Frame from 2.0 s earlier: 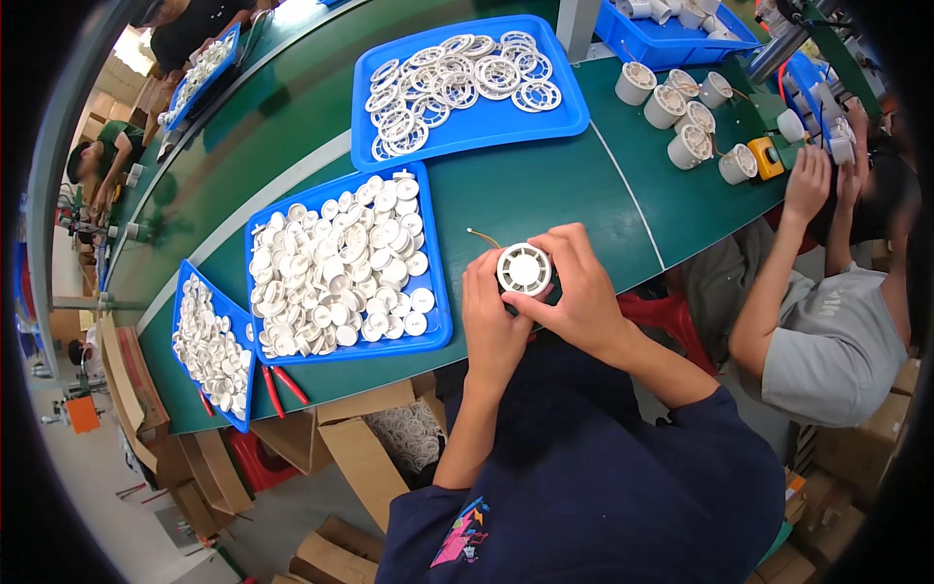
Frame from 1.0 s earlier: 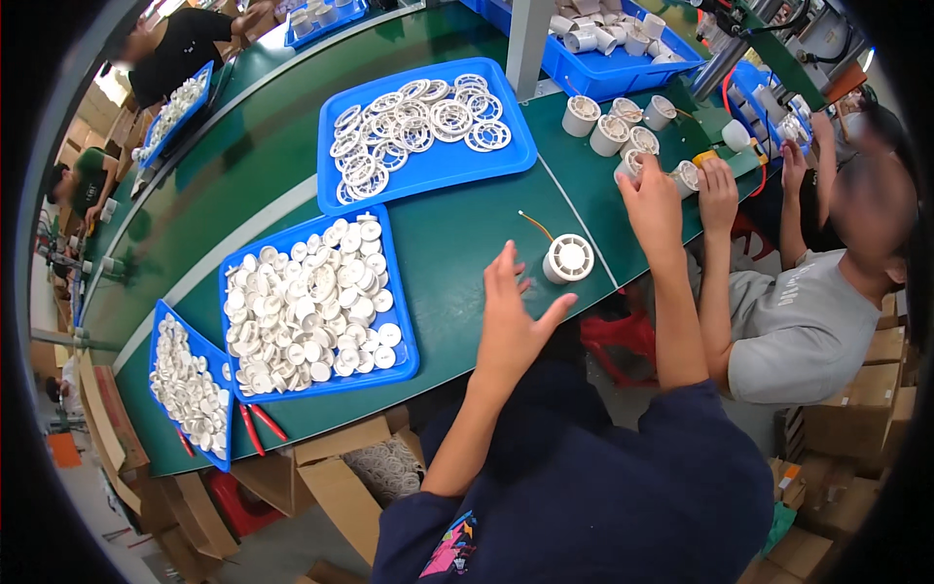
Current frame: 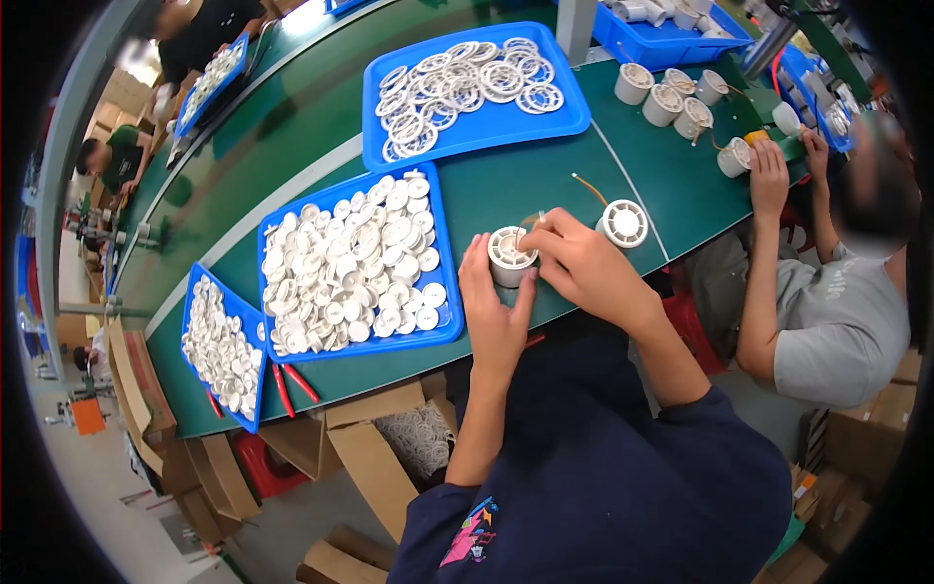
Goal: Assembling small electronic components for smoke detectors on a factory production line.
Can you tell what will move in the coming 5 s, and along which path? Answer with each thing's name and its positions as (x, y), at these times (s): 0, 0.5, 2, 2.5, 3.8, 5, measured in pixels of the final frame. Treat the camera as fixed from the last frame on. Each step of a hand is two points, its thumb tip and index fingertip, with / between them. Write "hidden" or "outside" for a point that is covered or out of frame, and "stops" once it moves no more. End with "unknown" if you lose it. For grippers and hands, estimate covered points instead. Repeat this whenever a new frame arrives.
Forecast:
white cylindrical housing with wire: (511, 254) (520, 264) (520, 279) (524, 276) hidden (541, 282)
white spoked plastic ring: hidden hidden hidden hidden (539, 183) (541, 280)
small white round cap: hidden hidden (496, 246) (522, 267) hidden (541, 279)
left hand: (535, 275)/(486, 232) (543, 281)/(497, 231) (542, 279)/(509, 249) (545, 282)/(507, 249) unknown
right hand: (542, 262)/(527, 245) (522, 249)/(518, 237) (495, 256)/(491, 243) (504, 212)/(502, 193) (541, 194)/(539, 154) unknown

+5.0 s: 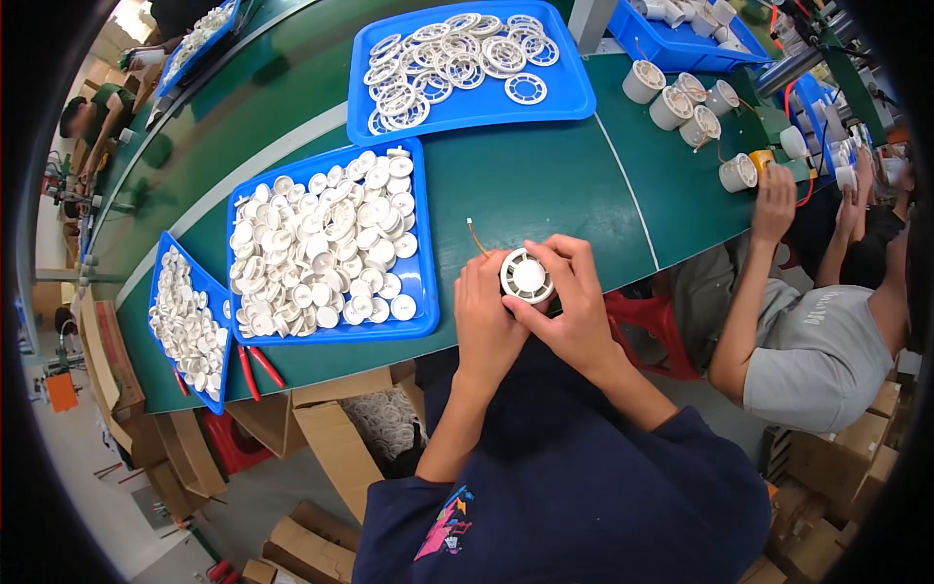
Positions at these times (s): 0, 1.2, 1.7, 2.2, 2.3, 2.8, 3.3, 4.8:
white cylindrical housing with wire: (527, 279) (612, 242) (615, 238) (615, 238) (615, 238) hidden hidden hidden
white cylindrical housing with wire: (644, 82) (644, 82) (644, 82) (635, 73) (637, 70) (528, 239) (527, 252) (523, 246)
white spoked plastic ring: (527, 276) (611, 239) (620, 235) (620, 235) (620, 235) hidden hidden hidden
small white round cap: (527, 274) (610, 239) (620, 235) (620, 235) (620, 235) hidden hidden hidden
left hand: (546, 292)/(510, 250) (621, 270)/(592, 205) (572, 266)/(541, 208) (558, 259)/(544, 221) (559, 263)/(542, 221) (535, 269)/(505, 219) (543, 269)/(511, 224) (549, 270)/(507, 216)

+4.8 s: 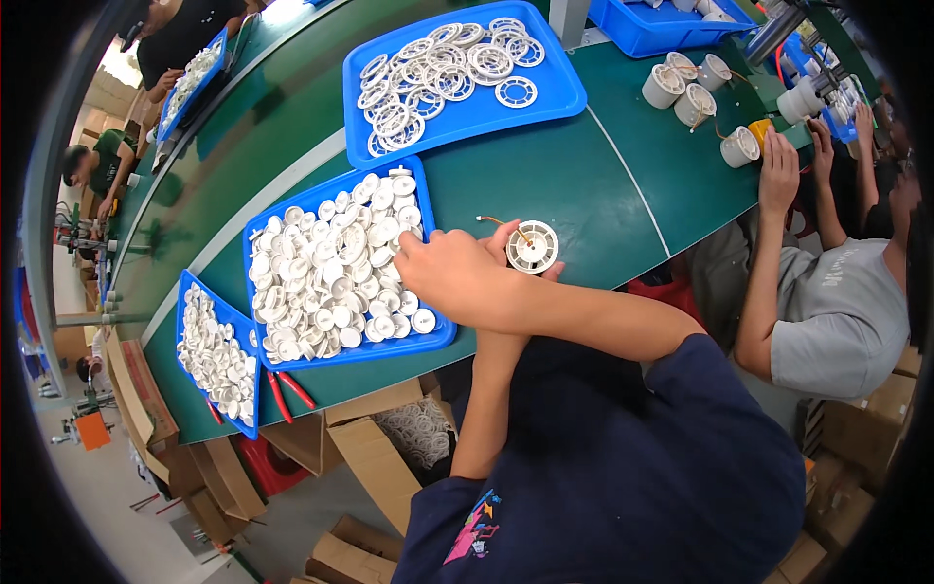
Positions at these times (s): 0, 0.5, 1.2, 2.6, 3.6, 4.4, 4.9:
white spoked plastic ring: (515, 92) (515, 92) (506, 96) (585, 201) (549, 251) stops
small white round cap: hidden (548, 229) (540, 248) stops
right hand: (437, 282)/(427, 268) (554, 223)/(545, 216) (491, 115)/(499, 97) (583, 229)/(587, 175) (532, 277)/(560, 226) (536, 290)/(562, 224) (536, 283)/(555, 224)

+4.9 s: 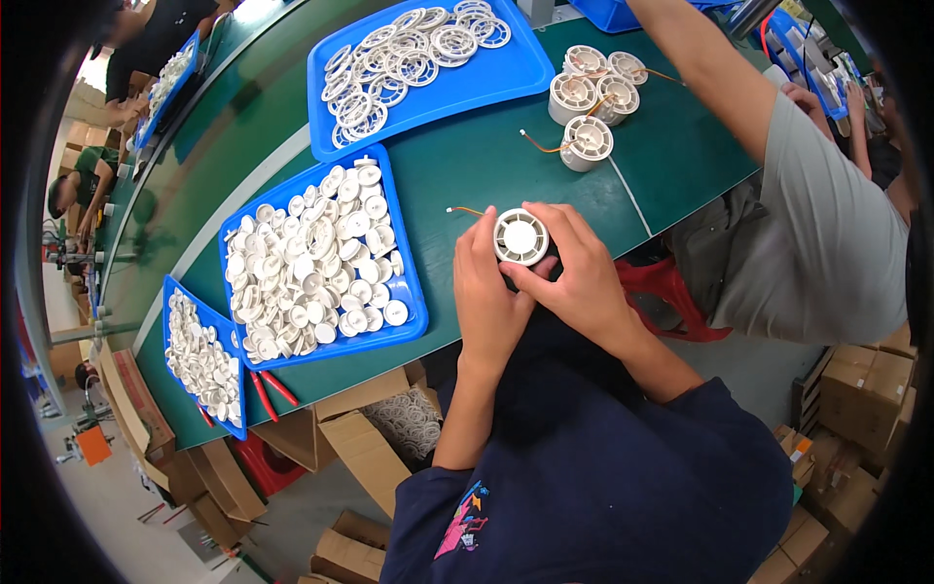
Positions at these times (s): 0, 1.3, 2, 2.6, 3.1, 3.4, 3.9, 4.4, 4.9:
white cylindrical housing with wire: (520, 238) (614, 203) stops
white cylindrical housing with wire: (585, 143) (528, 142) (480, 176) (482, 215) (477, 222) (484, 220) (484, 215) (495, 223) (481, 220)
white spoked plastic ring: (520, 237) (619, 200) stops
white spoked plastic ring: hidden hidden hidden hidden hidden hidden hidden (368, 119) (528, 255)
small white round cap: (520, 237) hidden (619, 198) stops
small white round cap: hidden hidden hidden hidden (468, 220) (481, 217) (485, 210) (494, 233) (478, 236)
left hand: (547, 260)/(492, 211) (559, 195)/(499, 145) (506, 186)/(452, 164) (512, 222)/(455, 193) (506, 230)/(461, 199) (512, 235)/(465, 199) (512, 227)/(465, 193) (519, 233)/(470, 200) (504, 229)/(457, 191)
right hand: (512, 268)/(530, 206) (553, 138)/(556, 133) (406, 295)/(396, 282) (425, 323)/(412, 312) (478, 212)/(475, 204) (490, 210)/(489, 195) (381, 115)/(372, 98) (369, 121)/(378, 108) (525, 288)/(536, 270)

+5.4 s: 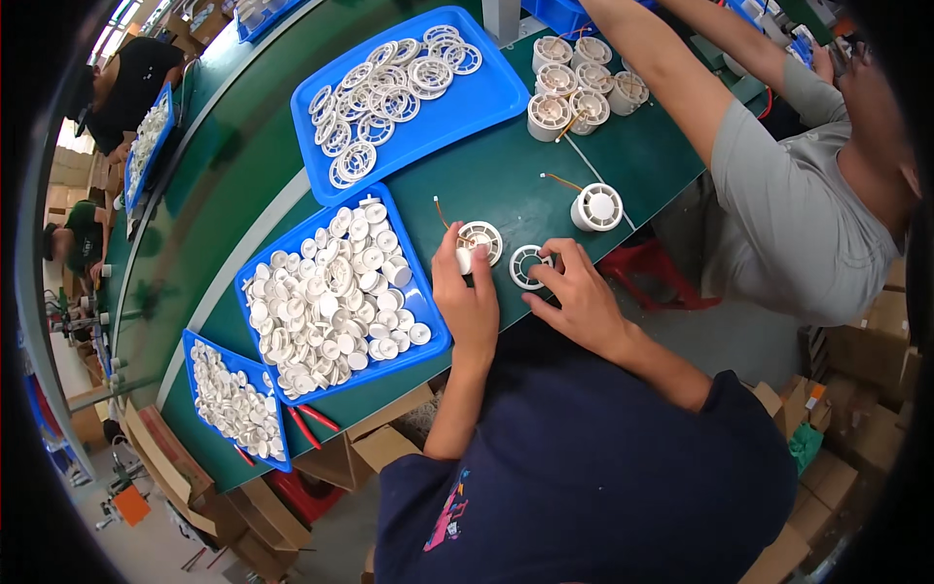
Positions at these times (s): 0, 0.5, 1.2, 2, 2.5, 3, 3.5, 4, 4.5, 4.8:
white cylindrical housing with wire: (479, 244) (482, 244) (480, 241) (477, 244) (476, 240) (476, 238) (535, 226) (560, 242) stops
white cylindrical housing with wire: (549, 117) (549, 117) (549, 117) (549, 117) (549, 117) (549, 117) (549, 117) (500, 145) (467, 254) (468, 246)
white spoked plastic ring: (531, 267) (529, 255) (523, 245) (472, 240) (471, 236) (474, 235) (537, 224) (561, 239) stops
small white round cap: (464, 260) (452, 271) (480, 242) (479, 239) (479, 236) (481, 236) (536, 225) (557, 239) stops
left hand: (484, 246)/(457, 225) (461, 252)/(450, 232) (498, 240)/(472, 214) (508, 251)/(444, 223) (501, 249)/(455, 220) (506, 249)/(458, 217) (555, 246)/(517, 201) (521, 240)/(476, 207) (492, 253)/(437, 220) (494, 253)/(441, 220)
right hand: (535, 295)/(536, 277) (539, 283)/(533, 266) (522, 279)/(526, 255) (487, 271)/(481, 225) (485, 265)/(481, 221) (487, 264)/(479, 220) (533, 165)/(528, 150) (520, 163)/(513, 146) (459, 249)/(452, 234) (463, 218)/(459, 209)

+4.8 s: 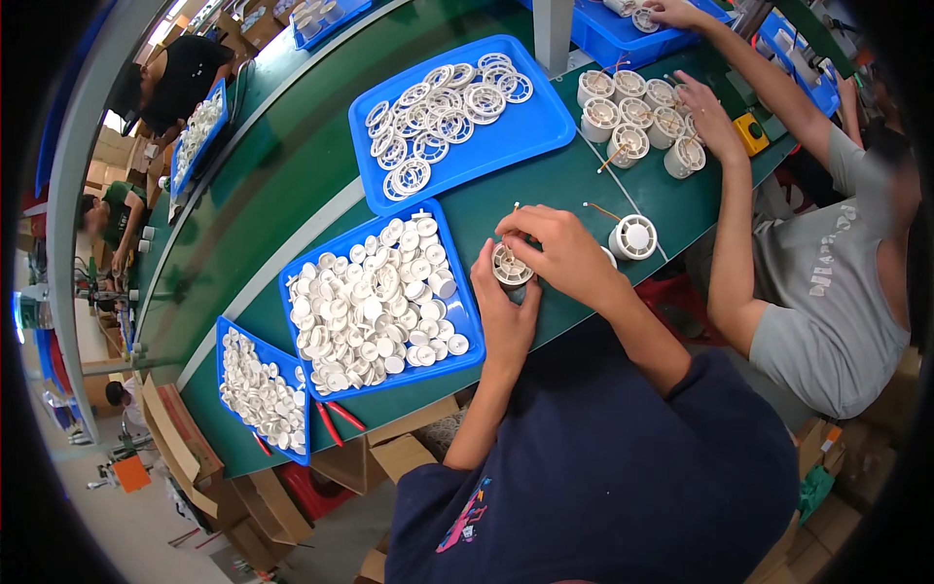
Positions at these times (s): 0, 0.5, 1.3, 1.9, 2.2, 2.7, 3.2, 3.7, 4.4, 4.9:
white cylindrical housing with wire: (512, 266) (518, 269) (517, 266) (521, 273) (519, 266) (523, 263) (523, 265) (525, 265) stops
white spoked plastic ring: hidden hidden hidden hidden hidden (419, 172) (444, 172) (566, 185) (560, 181) (524, 256)
small white round cap: hidden hidden hidden (518, 275) (517, 263) (519, 258) (521, 260) stops
left hand: (535, 275)/(488, 239) (541, 278)/(500, 236) (543, 269)/(502, 249) (543, 275)/(507, 244) (544, 275)/(504, 244) (546, 270)/(508, 245) stops
right hand: (510, 238)/(507, 229) (497, 222)/(495, 216) (456, 299)/(448, 290) (515, 267)/(515, 262) (511, 249)/(512, 239) (427, 184)/(424, 172) (439, 170)/(451, 162) (577, 195)/(570, 171) (554, 204)/(561, 163) (523, 282)/(534, 242)

